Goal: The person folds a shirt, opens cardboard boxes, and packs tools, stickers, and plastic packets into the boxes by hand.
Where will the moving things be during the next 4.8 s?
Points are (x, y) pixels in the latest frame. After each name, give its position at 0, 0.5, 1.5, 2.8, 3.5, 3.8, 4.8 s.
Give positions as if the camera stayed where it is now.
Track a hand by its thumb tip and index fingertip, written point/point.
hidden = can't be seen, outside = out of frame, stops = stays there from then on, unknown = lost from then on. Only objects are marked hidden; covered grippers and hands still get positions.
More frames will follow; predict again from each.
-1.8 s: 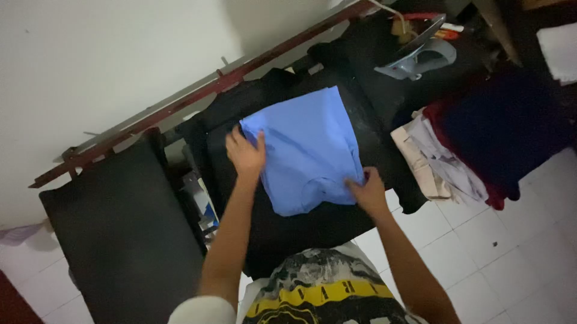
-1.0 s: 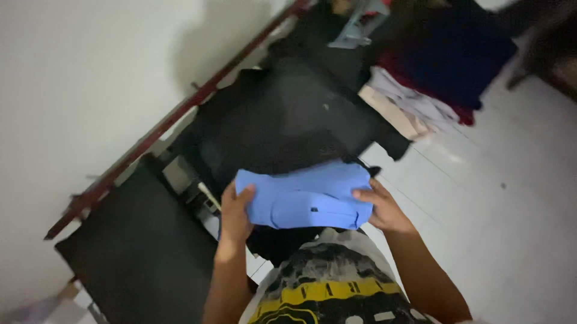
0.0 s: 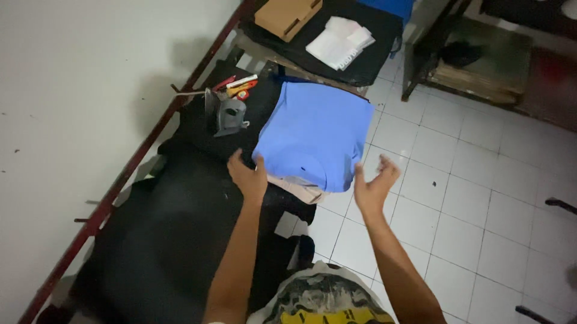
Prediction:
left hand: (260, 156)/(242, 150) (309, 141)/(304, 114) (313, 205)/(301, 177) (406, 187)/(397, 158) (408, 167)/(393, 144) (360, 157)/(340, 136) (234, 228)/(212, 226)
right hand: (357, 167)/(378, 158) (322, 142)/(339, 121) (352, 195)/(370, 180) (440, 192)/(470, 180) (434, 161)/(458, 143) (384, 142)/(400, 119) (244, 230)/(228, 213)

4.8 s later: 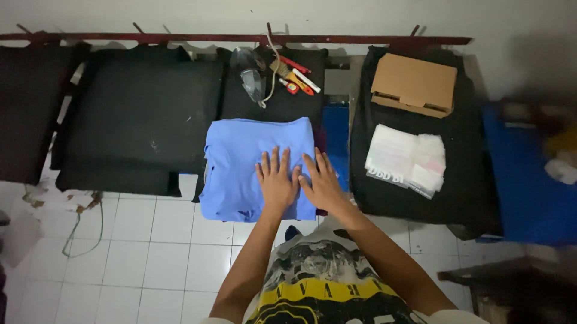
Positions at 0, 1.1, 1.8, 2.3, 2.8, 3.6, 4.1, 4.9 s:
brown cardboard mailer box: (414, 83) (396, 108) (407, 101) (396, 83) (376, 116) (377, 153) (365, 151) (410, 74)
left hand: (297, 169)/(286, 151) (356, 121)/(350, 107) (362, 134)/(356, 115) (356, 137)/(346, 112) (337, 121)/(342, 115) (341, 143)/(345, 148) (328, 145)/(332, 152) (365, 85)/(360, 81)
right hand: (300, 178)/(304, 156) (413, 136)/(426, 115) (455, 61)/(464, 60) (430, 71)/(431, 70) (410, 101)/(409, 104) (410, 154)/(410, 151) (396, 153)/(397, 149) (444, 81)/(456, 75)

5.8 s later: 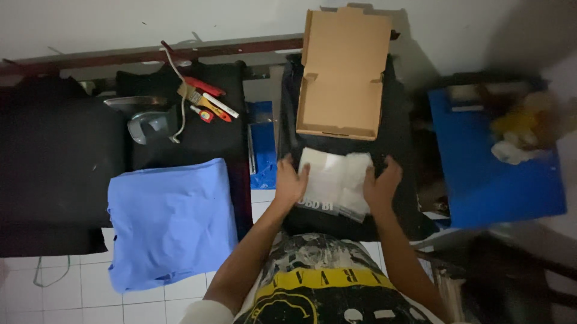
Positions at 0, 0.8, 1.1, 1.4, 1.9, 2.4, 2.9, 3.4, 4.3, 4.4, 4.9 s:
stack of clear plastic packets: (334, 184) (339, 185) (350, 182) (343, 185) (352, 184) stops
red utility knife: (205, 86) (205, 86) (205, 86) (205, 86) (205, 86) (205, 86) (215, 78) (216, 82) (255, 91) (276, 92) (330, 119)
left hand: (307, 166)/(289, 154) (324, 188)/(298, 167) (332, 185)/(309, 174) (305, 177)/(286, 166) (222, 135)/(203, 113) (211, 124)/(205, 107) (217, 127)/(209, 112) (217, 127)/(209, 112) (239, 98)/(232, 81) (262, 101)/(259, 84) (311, 121)/(310, 116)
right hand: (370, 168)/(389, 156) (353, 179)/(368, 159) (366, 183)/(379, 156) (358, 167)/(365, 150) (244, 144)/(243, 117) (223, 106)/(221, 93) (228, 94)/(229, 83) (224, 101)/(231, 93) (278, 84)/(276, 86) (302, 83)/(298, 83) (345, 126)/(346, 116)

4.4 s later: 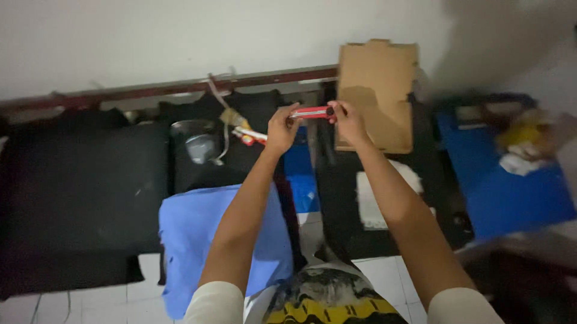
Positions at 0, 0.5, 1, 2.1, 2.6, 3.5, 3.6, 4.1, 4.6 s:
red utility knife: (312, 112) (363, 136) (358, 147) (364, 140) stops
white marker pen: (252, 133) (252, 133) (252, 133) (253, 124) (281, 122) (368, 155) stops
left hand: (300, 121)/(297, 105) (341, 139)/(339, 135) (337, 147)/(336, 143) (245, 139)/(241, 130) (262, 128)/(261, 111) (339, 149)/(335, 146) (340, 151)/(342, 145) (256, 136)/(253, 129) (255, 138)/(250, 130)
right hand: (334, 104)/(329, 105) (374, 142)/(375, 132) (371, 155)/(371, 148) (265, 131)/(262, 125) (300, 126)/(292, 122) (380, 157)/(377, 156) (379, 154)/(376, 152) (282, 140)/(282, 131) (271, 129)/(269, 129)

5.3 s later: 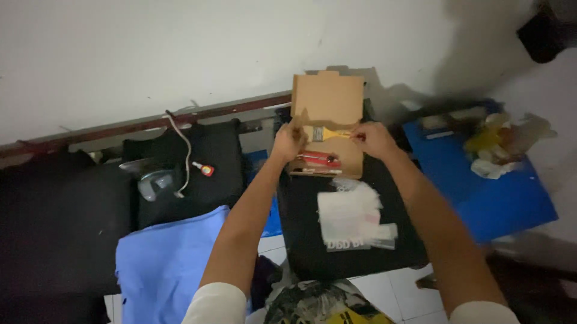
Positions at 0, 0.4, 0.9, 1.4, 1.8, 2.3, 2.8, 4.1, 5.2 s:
brown cardboard mailer box: (327, 124) (327, 124) (327, 124) (327, 124) (327, 124) (327, 124) (327, 124) (334, 129) (332, 148)
small red glue bottle: (205, 169) (205, 169) (205, 169) (224, 163) (238, 159) (329, 135) (330, 137) (326, 148) hidden
left hand: (305, 136)/(301, 124) (303, 141)/(300, 127) (301, 146)/(293, 137) (222, 167)/(223, 152) (242, 163)/(239, 153) (317, 139)/(323, 131) (315, 142)/(313, 131) (292, 95)/(293, 109) (310, 173)/(306, 153)
right hand: (352, 139)/(353, 135) (348, 142)/(347, 139) (344, 143)/(344, 138) (276, 168)/(275, 161) (260, 171)/(257, 157) (331, 138)/(333, 130) (333, 141)/(333, 133) (377, 99)/(364, 118) (349, 177)/(353, 158)

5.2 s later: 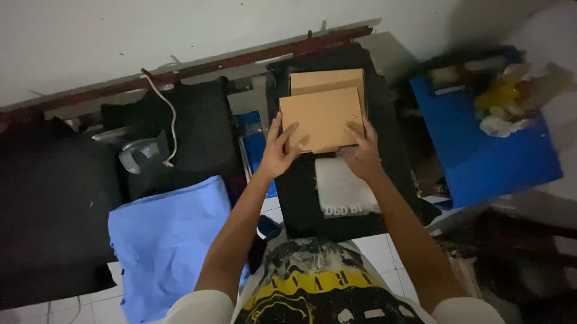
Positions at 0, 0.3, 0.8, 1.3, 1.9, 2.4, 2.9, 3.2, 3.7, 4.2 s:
brown cardboard mailer box: (322, 120) (318, 121) (316, 124) (312, 125) (265, 124) (204, 122) (195, 110) (192, 113) (192, 112) (200, 114)
left hand: (301, 145)/(296, 123) (313, 153)/(305, 130) (311, 150)/(301, 132) (303, 147)/(275, 115) (250, 135)/(226, 118) (204, 137)/(174, 127) (213, 144)/(176, 133) (221, 150)/(205, 149) (220, 148)/(194, 124) (227, 148)/(204, 124)
right hand: (343, 148)/(348, 128) (327, 151)/(339, 130) (326, 148)/(341, 128) (328, 144)/(353, 115) (295, 125)/(311, 106) (234, 120)/(243, 101) (229, 101)/(237, 85) (213, 90)/(218, 77) (216, 100)/(224, 75) (233, 127)/(240, 104)

